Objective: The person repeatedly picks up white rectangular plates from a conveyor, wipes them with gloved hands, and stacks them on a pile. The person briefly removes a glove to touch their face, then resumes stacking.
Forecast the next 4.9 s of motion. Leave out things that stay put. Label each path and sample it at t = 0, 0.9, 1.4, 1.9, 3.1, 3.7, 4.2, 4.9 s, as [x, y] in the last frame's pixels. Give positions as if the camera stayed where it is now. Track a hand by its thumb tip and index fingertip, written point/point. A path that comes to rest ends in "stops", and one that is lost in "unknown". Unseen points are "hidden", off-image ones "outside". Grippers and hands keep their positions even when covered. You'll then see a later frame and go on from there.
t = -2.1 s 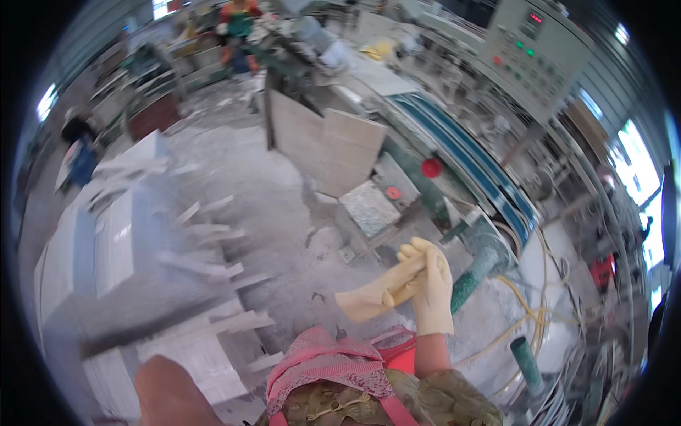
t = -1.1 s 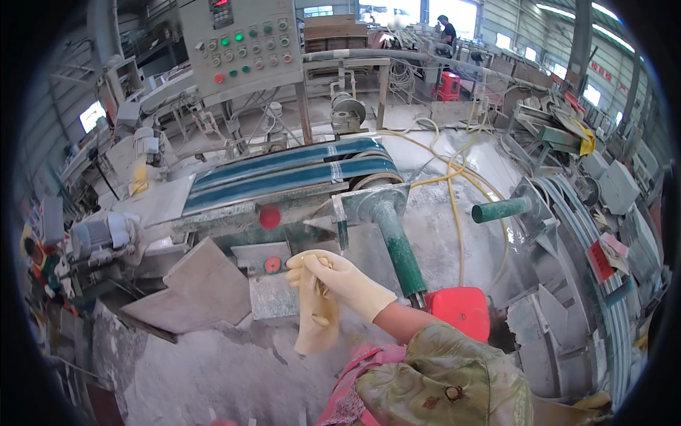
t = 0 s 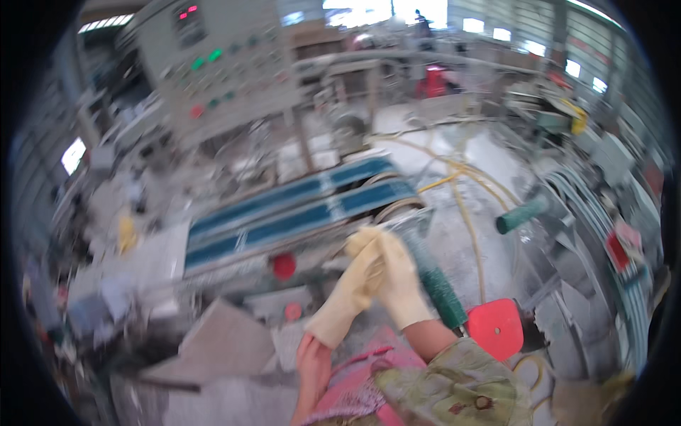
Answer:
left hand: [321, 333]/[323, 318] [352, 293]/[355, 250] [257, 303]/[243, 279] [269, 307]/[249, 280] [251, 337]/[245, 324] [195, 367]/[195, 353] [189, 315]/[184, 296] [222, 255]/[231, 241]
right hand: [392, 234]/[373, 228] [354, 244]/[335, 243] [297, 308]/[298, 309] [268, 366]/[293, 369] [269, 388]/[289, 391] [210, 418]/[228, 424] [191, 377]/[207, 388] [200, 305]/[207, 319]

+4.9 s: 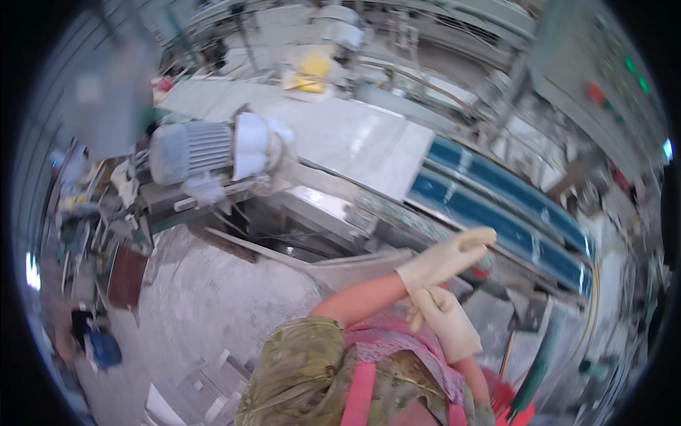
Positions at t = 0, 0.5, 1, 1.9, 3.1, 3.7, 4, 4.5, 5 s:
white rectangular plate stack: [411, 165] [408, 158] [411, 160] [419, 148] stops
white rectangular plate: hidden hidden hidden hidden hidden [370, 145] [375, 149] [398, 157] hidden
left hand: [482, 252]/[490, 234] [434, 170]/[421, 148] [435, 173]/[421, 144] [426, 146]/[425, 149] [393, 137]/[394, 139] [383, 152]/[366, 128] [379, 148]/[369, 130] [391, 141]/[392, 143] [362, 144]/[345, 125]
right hand: [417, 291]/[409, 308] [432, 234]/[423, 250] [448, 234]/[435, 247] [413, 170]/[419, 157] [429, 170]/[427, 158] [424, 169]/[432, 152] [426, 170]/[434, 153] [422, 161]/[433, 152] [425, 167]/[436, 154]

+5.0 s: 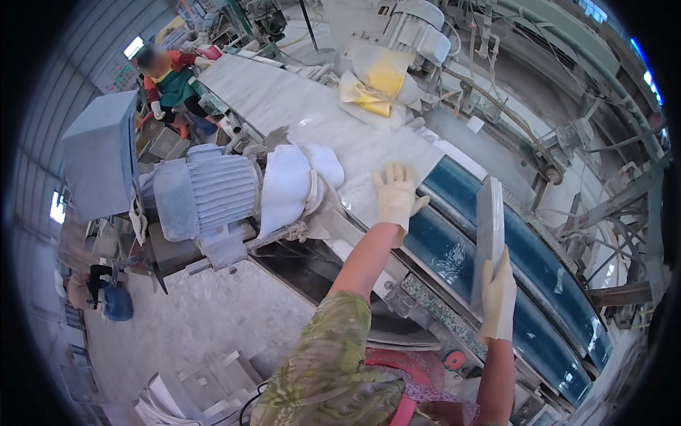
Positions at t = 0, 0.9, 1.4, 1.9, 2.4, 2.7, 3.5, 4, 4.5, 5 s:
white rectangular plate stack: [488, 241] [491, 242] [493, 245] [495, 247] [497, 249] [498, 250] [502, 252] [502, 254] stops

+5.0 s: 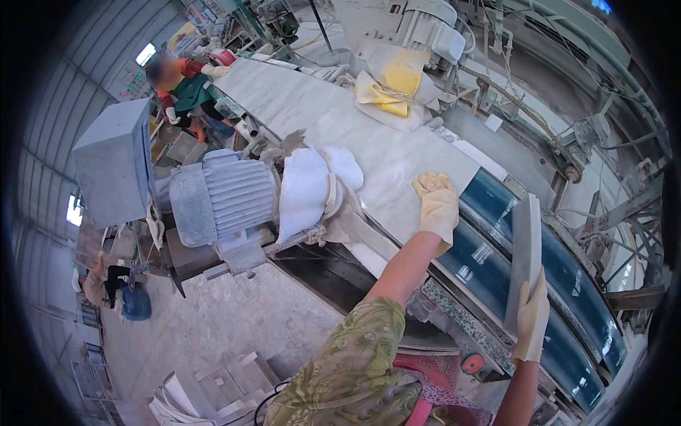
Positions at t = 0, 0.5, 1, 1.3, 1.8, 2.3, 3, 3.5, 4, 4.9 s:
white rectangular plate stack: [527, 260] [528, 262] [529, 263] [529, 264] [531, 266] [532, 267] [534, 270] [536, 270] [537, 272] [539, 275]

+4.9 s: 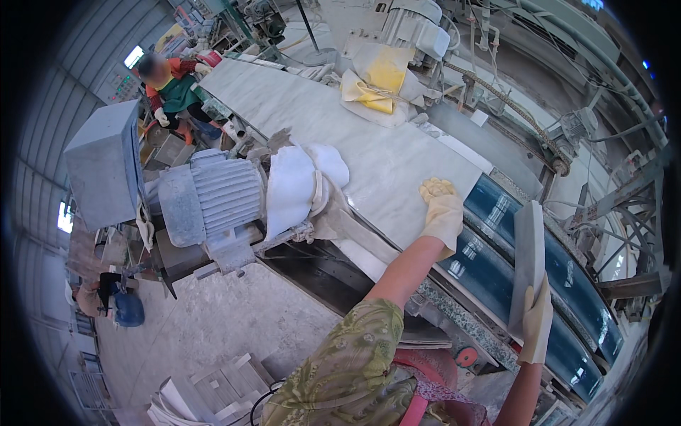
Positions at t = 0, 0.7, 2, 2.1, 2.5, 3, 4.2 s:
left hand: [451, 207]/[442, 181] [453, 208]/[445, 183] [458, 213]/[448, 185] [458, 213]/[449, 187] [458, 213]/[451, 188] [461, 214]/[453, 189] [457, 222]/[460, 214]

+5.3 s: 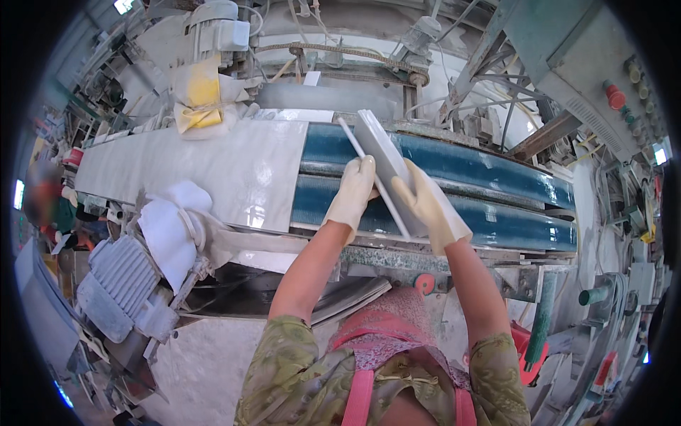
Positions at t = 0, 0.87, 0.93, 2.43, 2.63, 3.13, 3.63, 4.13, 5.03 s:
white rectangular plate stack: [389, 170] [391, 172] [393, 171] [389, 170] [395, 170] [406, 182] [397, 200] [380, 210] [398, 215]
white rectangular plate: hidden hidden hidden [255, 164] [336, 172] hidden hidden hidden hidden
left hand: [366, 162]/[376, 164] [289, 146]/[286, 141] [296, 143]/[296, 142] [257, 145]/[255, 146] [317, 154]/[321, 156] [381, 158]/[392, 126] [371, 192]/[373, 183] [350, 214]/[334, 165] [353, 223]/[336, 179]
right hand: [394, 183]/[407, 159] [395, 183]/[404, 157] [401, 183]/[410, 158] [403, 188]/[418, 161] [405, 187]/[421, 159] [405, 198]/[427, 161] [416, 221]/[414, 175] [428, 234]/[422, 188] [445, 243]/[460, 209]

